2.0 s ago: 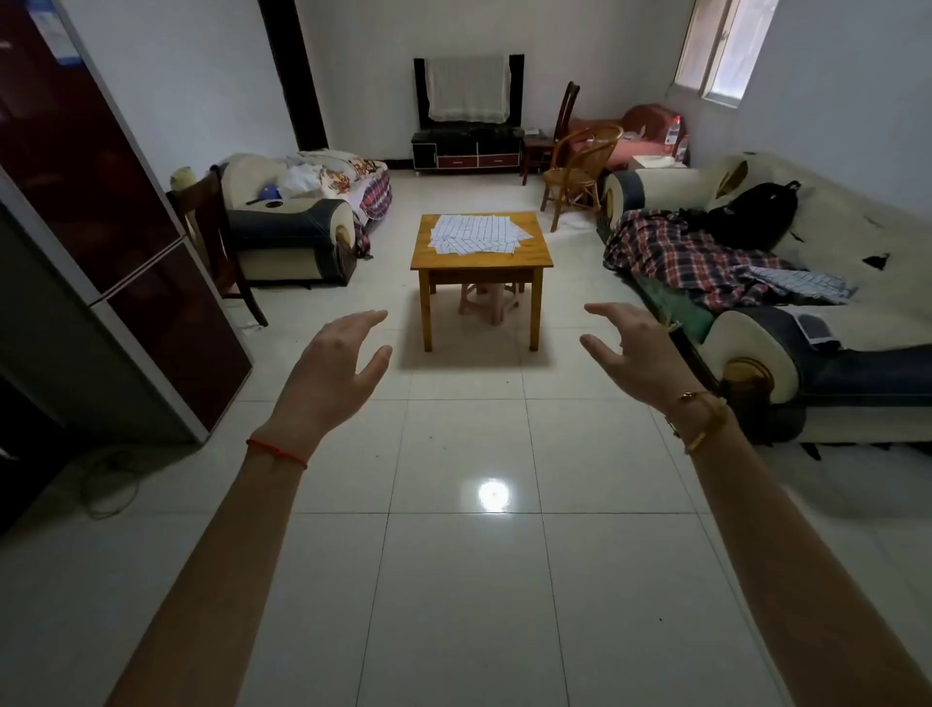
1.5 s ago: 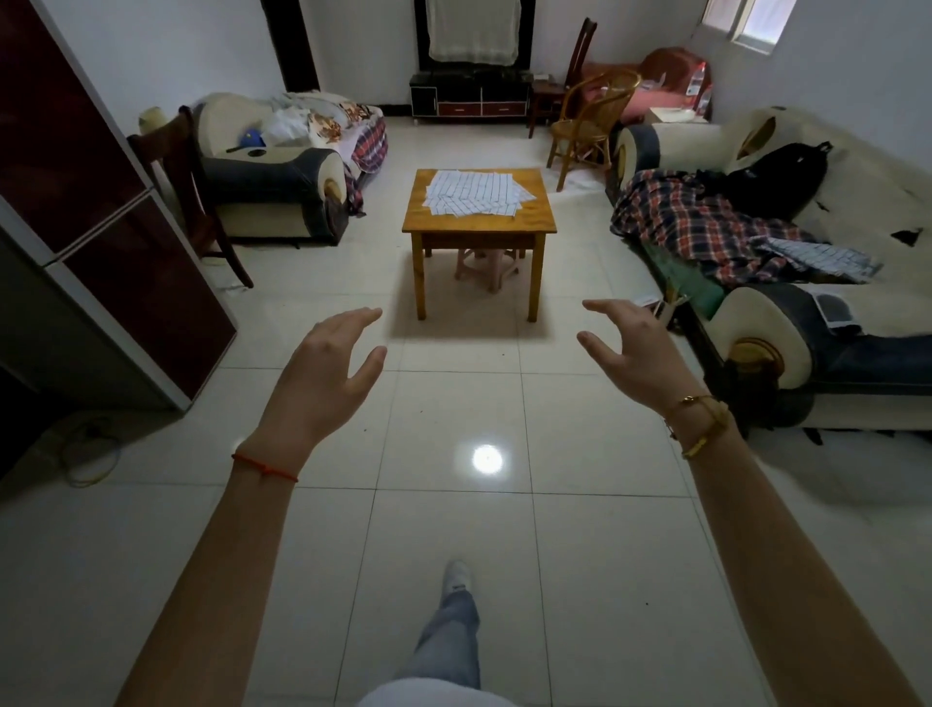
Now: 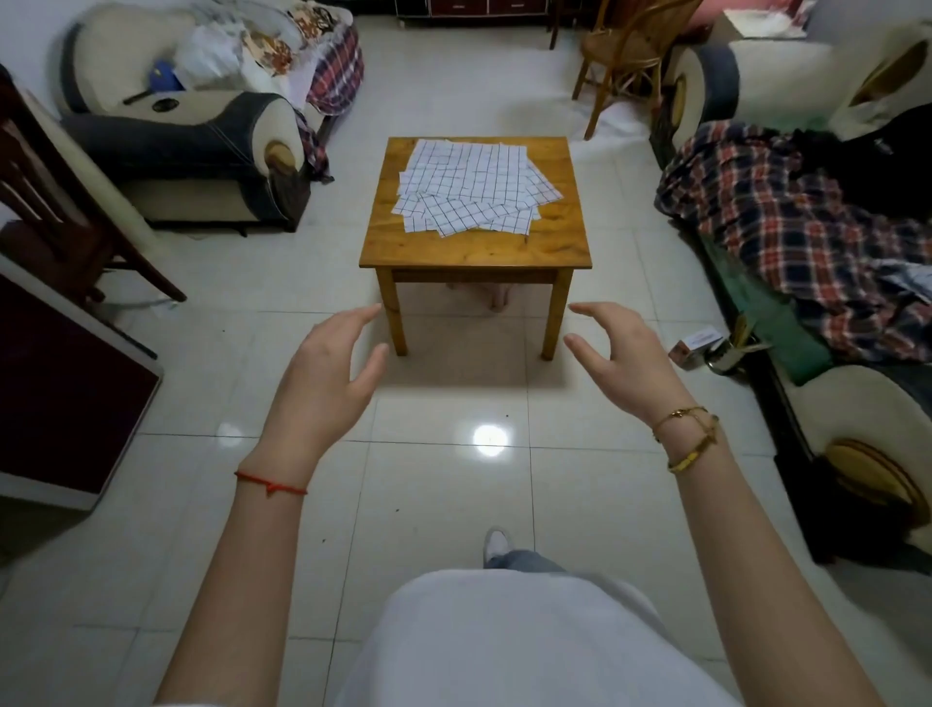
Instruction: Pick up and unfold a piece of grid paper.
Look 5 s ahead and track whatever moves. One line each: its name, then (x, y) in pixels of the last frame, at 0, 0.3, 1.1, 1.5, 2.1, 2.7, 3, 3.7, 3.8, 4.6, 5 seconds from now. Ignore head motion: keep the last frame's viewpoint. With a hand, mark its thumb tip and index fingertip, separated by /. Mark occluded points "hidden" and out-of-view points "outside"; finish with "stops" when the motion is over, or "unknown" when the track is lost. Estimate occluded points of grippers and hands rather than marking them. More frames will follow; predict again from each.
white grid paper sheet: (467, 171) (467, 171) (467, 171) (467, 171) (467, 171) (467, 171) (467, 172) (466, 169) (466, 168) (463, 131) (478, 117)
left hand: (382, 345)/(376, 303) (392, 254)/(386, 225) (377, 104)/(379, 91) (387, 94)/(389, 85) (395, 122)/(397, 112) (393, 178)/(395, 170) (396, 190)/(398, 182) (397, 190)/(400, 181) (398, 186)/(402, 176) (448, 120)/(446, 122) (441, 88)/(437, 89)
right hand: (566, 334)/(571, 305) (545, 244)/(547, 222) (470, 111)/(475, 104) (473, 107)/(478, 100) (464, 115)/(467, 114) (424, 178)/(424, 171) (426, 192)/(423, 186) (427, 185)/(427, 185) (429, 178)/(428, 180) (455, 107)/(455, 109) (490, 47)/(490, 47)

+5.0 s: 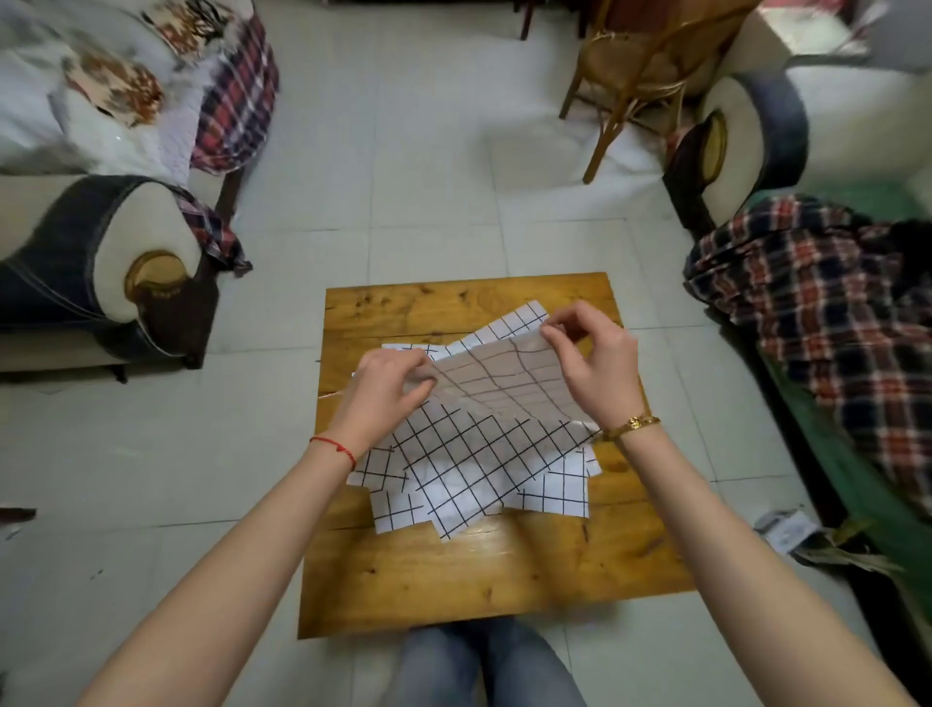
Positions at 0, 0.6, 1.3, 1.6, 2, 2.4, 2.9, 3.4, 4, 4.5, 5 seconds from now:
white grid paper sheet: (502, 376) (489, 365) (484, 359) (484, 372) (489, 409) (497, 438) (491, 449) (478, 429) (471, 431) (465, 454) (463, 458)
left hand: (435, 380)/(426, 383) (374, 315)/(366, 312) (312, 318)/(336, 303) (293, 376)/(327, 364) (300, 422)/(330, 403) (321, 382)/(351, 364) (373, 342)/(390, 334) (380, 339)/(392, 333) (369, 411)/(383, 409) (372, 483)/(388, 479) (372, 467)/(387, 461)
right hand: (550, 328)/(551, 330) (680, 270)/(674, 272) (722, 264)/(721, 256) (730, 301)/(726, 293) (782, 339)/(772, 331) (775, 327)/(762, 319) (642, 315)/(635, 316) (602, 324)/(594, 323) (586, 397)/(580, 398) (558, 481)/(557, 482) (542, 456)/(541, 450)

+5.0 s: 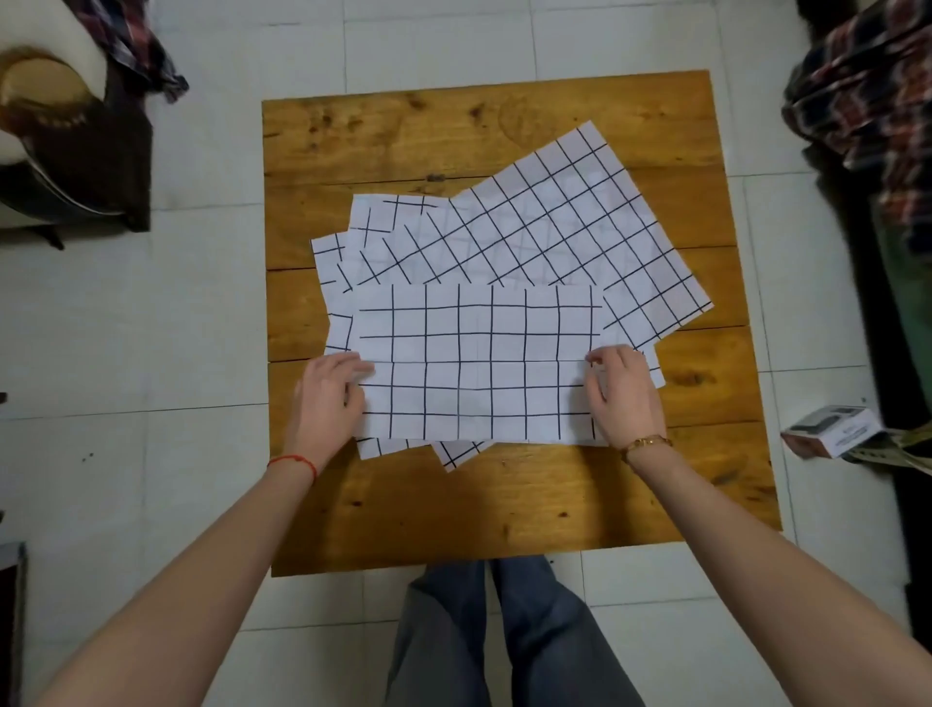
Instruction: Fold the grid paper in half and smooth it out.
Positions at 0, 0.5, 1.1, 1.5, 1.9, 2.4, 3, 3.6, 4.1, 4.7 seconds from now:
white grid paper sheet: (478, 363) (466, 360) (468, 363) (478, 364) (475, 363) (475, 363) (472, 365) (471, 365) (508, 354) (529, 369)
left hand: (350, 380)/(371, 370) (385, 326)/(384, 284) (385, 337)/(379, 290) (386, 335)/(381, 290) (383, 337)/(378, 288) (364, 359)/(345, 358) (366, 350)/(350, 355) (408, 350)/(381, 309) (538, 357)/(513, 306) (470, 384)/(472, 340)
right hand: (593, 370)/(592, 360) (445, 328)/(438, 289) (435, 332)/(435, 292) (552, 322)/(568, 286) (570, 316)/(594, 284) (479, 375)/(486, 327) (479, 381)/(484, 328) (459, 386)/(460, 328) (550, 329)/(535, 344) (566, 360)/(581, 367)

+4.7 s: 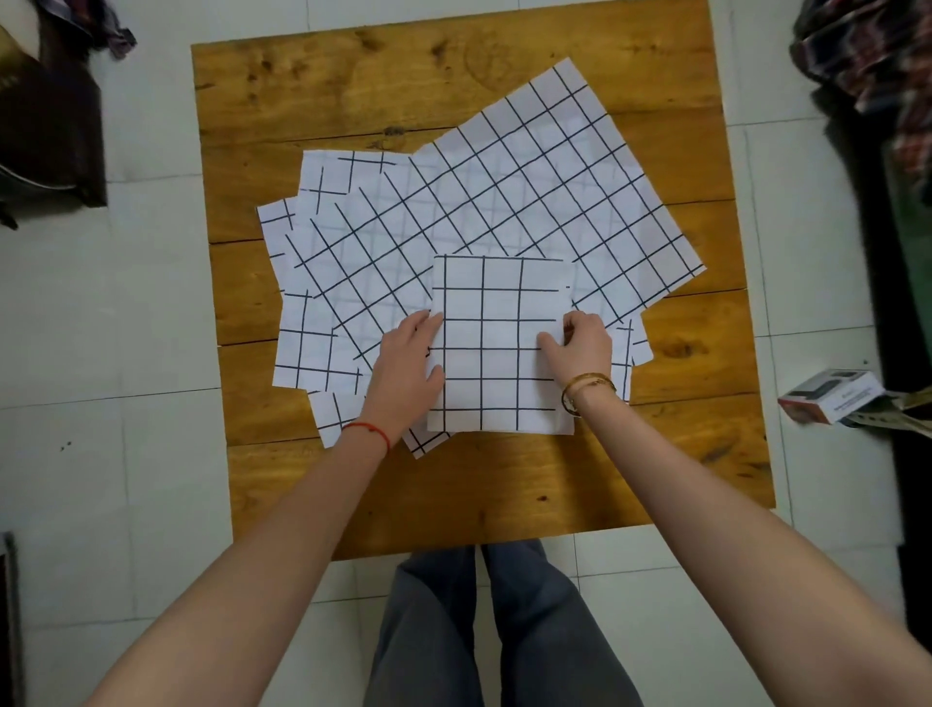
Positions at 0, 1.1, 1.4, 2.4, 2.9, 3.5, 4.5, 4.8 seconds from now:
left hand: (437, 363)/(439, 314) (446, 360)/(451, 305) (430, 321)/(436, 265) (441, 327)/(437, 262) (436, 322)/(434, 264) (422, 420)/(438, 370) (436, 340)/(425, 337) (442, 333)/(420, 325)
right hand: (544, 332)/(559, 340) (557, 297)/(572, 304) (502, 287)/(503, 250) (489, 291)/(491, 255) (510, 285)/(508, 250) (479, 308)/(472, 272) (546, 315)/(573, 312) (540, 313)/(561, 312)

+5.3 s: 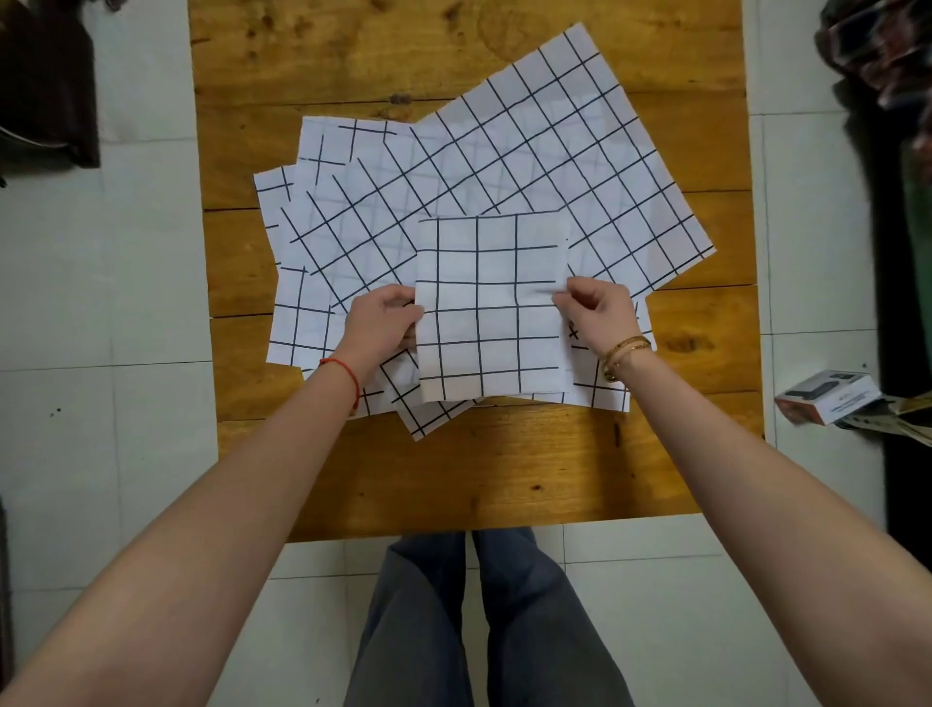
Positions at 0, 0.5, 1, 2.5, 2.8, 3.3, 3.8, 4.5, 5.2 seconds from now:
white grid paper sheet: (492, 306) (495, 336) (493, 333) (485, 334) (485, 334) (481, 332) (480, 335) (433, 340) (284, 440)
left hand: (420, 310)/(420, 299) (403, 310)/(432, 301) (429, 360)/(424, 301) (393, 416)/(412, 362) (391, 416)/(412, 362) (418, 361)/(397, 357) (419, 358)/(412, 360) (407, 357)/(397, 368) (236, 456)/(228, 429)
right hand: (558, 296)/(559, 304) (583, 309)/(538, 304) (479, 330)/(468, 293) (489, 409)/(481, 369) (552, 411)/(549, 383) (500, 283)/(503, 277) (506, 292)/(506, 283) (472, 327)/(470, 316) (321, 449)/(324, 449)

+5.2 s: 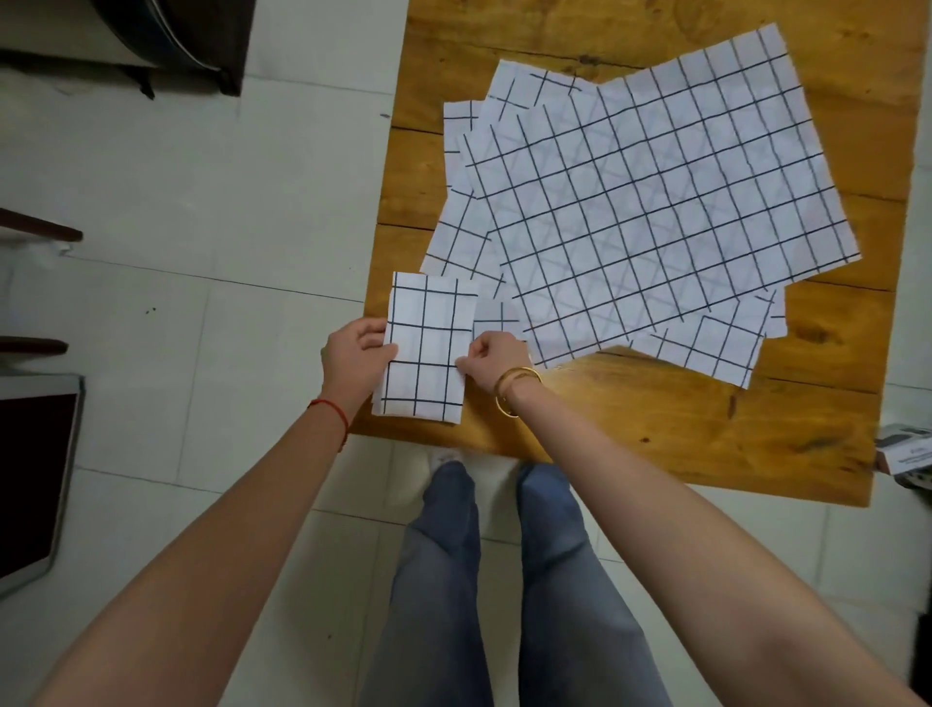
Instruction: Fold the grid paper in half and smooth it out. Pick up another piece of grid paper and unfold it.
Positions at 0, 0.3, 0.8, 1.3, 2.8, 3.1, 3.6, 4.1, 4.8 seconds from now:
white grid paper sheet: (427, 347) (408, 361) (409, 369) stops
white grid paper sheet: (652, 200) (652, 200) (652, 200) (652, 200) (758, 174) (838, 126) (885, 95) (901, 78) (714, 213)
left hand: (391, 347)/(385, 324) (367, 365)/(365, 339) (356, 351)/(353, 336) (449, 281)/(464, 263) (699, 116)/(704, 105) outside outside unknown
right hand: (463, 360)/(467, 360) (442, 374)/(444, 375) (459, 360)/(470, 366) (538, 359)/(562, 334) outside outside outside unknown

